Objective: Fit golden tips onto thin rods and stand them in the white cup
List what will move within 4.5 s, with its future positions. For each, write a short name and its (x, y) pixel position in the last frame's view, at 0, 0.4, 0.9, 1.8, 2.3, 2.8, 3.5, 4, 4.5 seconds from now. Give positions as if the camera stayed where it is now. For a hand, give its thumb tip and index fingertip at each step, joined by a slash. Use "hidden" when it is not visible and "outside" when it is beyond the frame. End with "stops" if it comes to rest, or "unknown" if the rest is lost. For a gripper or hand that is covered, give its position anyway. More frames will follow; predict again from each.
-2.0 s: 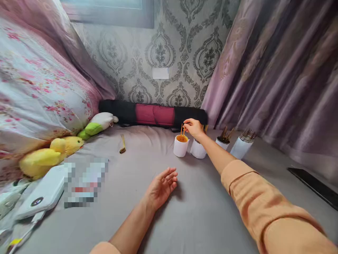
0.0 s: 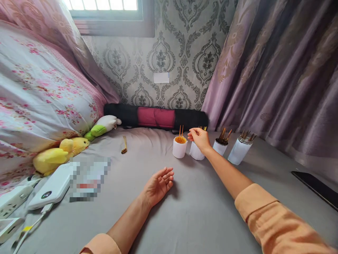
left hand: (167, 169)/(171, 169) (167, 169)/(171, 169) (168, 171)/(170, 169) (153, 159)/(151, 159) (138, 154)/(138, 154) unknown
right hand: (191, 130)/(189, 131) (184, 143)/(182, 147) (176, 157)/(173, 162) stops

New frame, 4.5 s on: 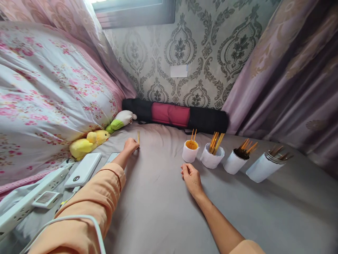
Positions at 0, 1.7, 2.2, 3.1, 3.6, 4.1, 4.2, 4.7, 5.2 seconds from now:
thin golden spoon: (139, 140) (139, 139) (140, 138) (141, 140) (146, 141) (153, 146) (155, 148) (160, 153) (165, 156)
left hand: (137, 147)/(138, 146) (138, 146)/(137, 144) (142, 141)/(139, 141) (145, 146)/(144, 143) (148, 149)/(148, 146) (157, 154)/(156, 151) (159, 155)/(158, 152) (167, 162)/(168, 159) (173, 169)/(174, 166)

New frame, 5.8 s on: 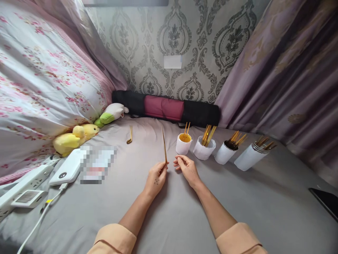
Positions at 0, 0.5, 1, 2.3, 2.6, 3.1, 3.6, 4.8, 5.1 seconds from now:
thin golden spoon: (165, 147) (174, 151) (179, 154) (180, 156) stops
left hand: (167, 167)/(171, 163) (166, 170)/(172, 164) (166, 172)/(173, 165) (173, 171)/(175, 170) (172, 172)/(176, 170) (172, 176)/(175, 171) (174, 179)/(176, 171) (175, 181)/(177, 174) (176, 182)/(177, 174)
right hand: (179, 158)/(175, 158) (179, 159)/(176, 155) (179, 159)/(178, 154) (180, 158)/(177, 154) (181, 158)/(178, 154) (181, 158)/(178, 154) (181, 159)/(177, 155) (184, 153)/(186, 144) (186, 148)/(190, 139)

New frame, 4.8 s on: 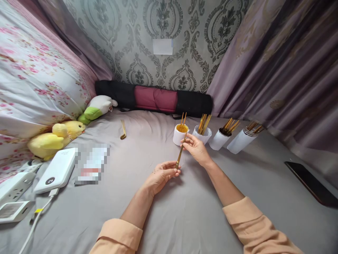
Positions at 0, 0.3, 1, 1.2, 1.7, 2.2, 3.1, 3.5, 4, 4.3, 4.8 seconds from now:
thin golden spoon: (182, 149) (182, 148) (183, 149) (183, 148) (183, 147) (190, 132) (195, 118) (192, 119) (188, 121) (188, 122) (185, 123)
left hand: (178, 171)/(178, 163) (178, 171)/(179, 164) (178, 171)/(179, 164) (178, 171)/(179, 163) (177, 169)/(178, 163) (174, 164)/(176, 161) stops
right hand: (183, 143)/(184, 134) (185, 138)/(188, 129) (187, 133)/(188, 128) (189, 131)/(188, 128) (191, 128)/(190, 126) (204, 113)/(204, 111) (209, 104)/(208, 101) (199, 107)/(198, 104) (192, 112)/(190, 110) (190, 114)/(189, 112) (189, 114)/(187, 112)

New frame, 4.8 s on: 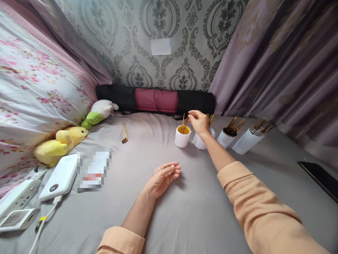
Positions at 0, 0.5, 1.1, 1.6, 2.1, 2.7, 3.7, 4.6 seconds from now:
left hand: (175, 166)/(178, 164) (176, 166)/(178, 164) (175, 166)/(178, 164) (175, 166)/(178, 164) (175, 166)/(178, 164) (172, 166)/(175, 162) (166, 163)/(168, 160) (166, 163)/(168, 158)
right hand: (190, 115)/(188, 113) (188, 114)/(186, 112) (187, 114)/(186, 112) (187, 114)/(185, 111) (191, 116)/(188, 112) (194, 131)/(190, 127) (183, 162)/(179, 159) (184, 162)/(180, 159)

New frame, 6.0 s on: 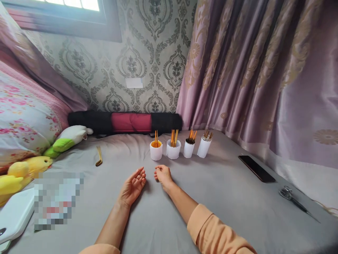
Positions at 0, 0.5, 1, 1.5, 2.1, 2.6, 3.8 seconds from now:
left hand: (140, 172)/(142, 168) (139, 170)/(142, 167) (128, 163)/(129, 160) (121, 161)/(121, 159) (114, 158)/(114, 158) (99, 158)/(97, 158) (102, 161)/(101, 160)
right hand: (156, 169)/(155, 168) (151, 163)/(148, 163) stops

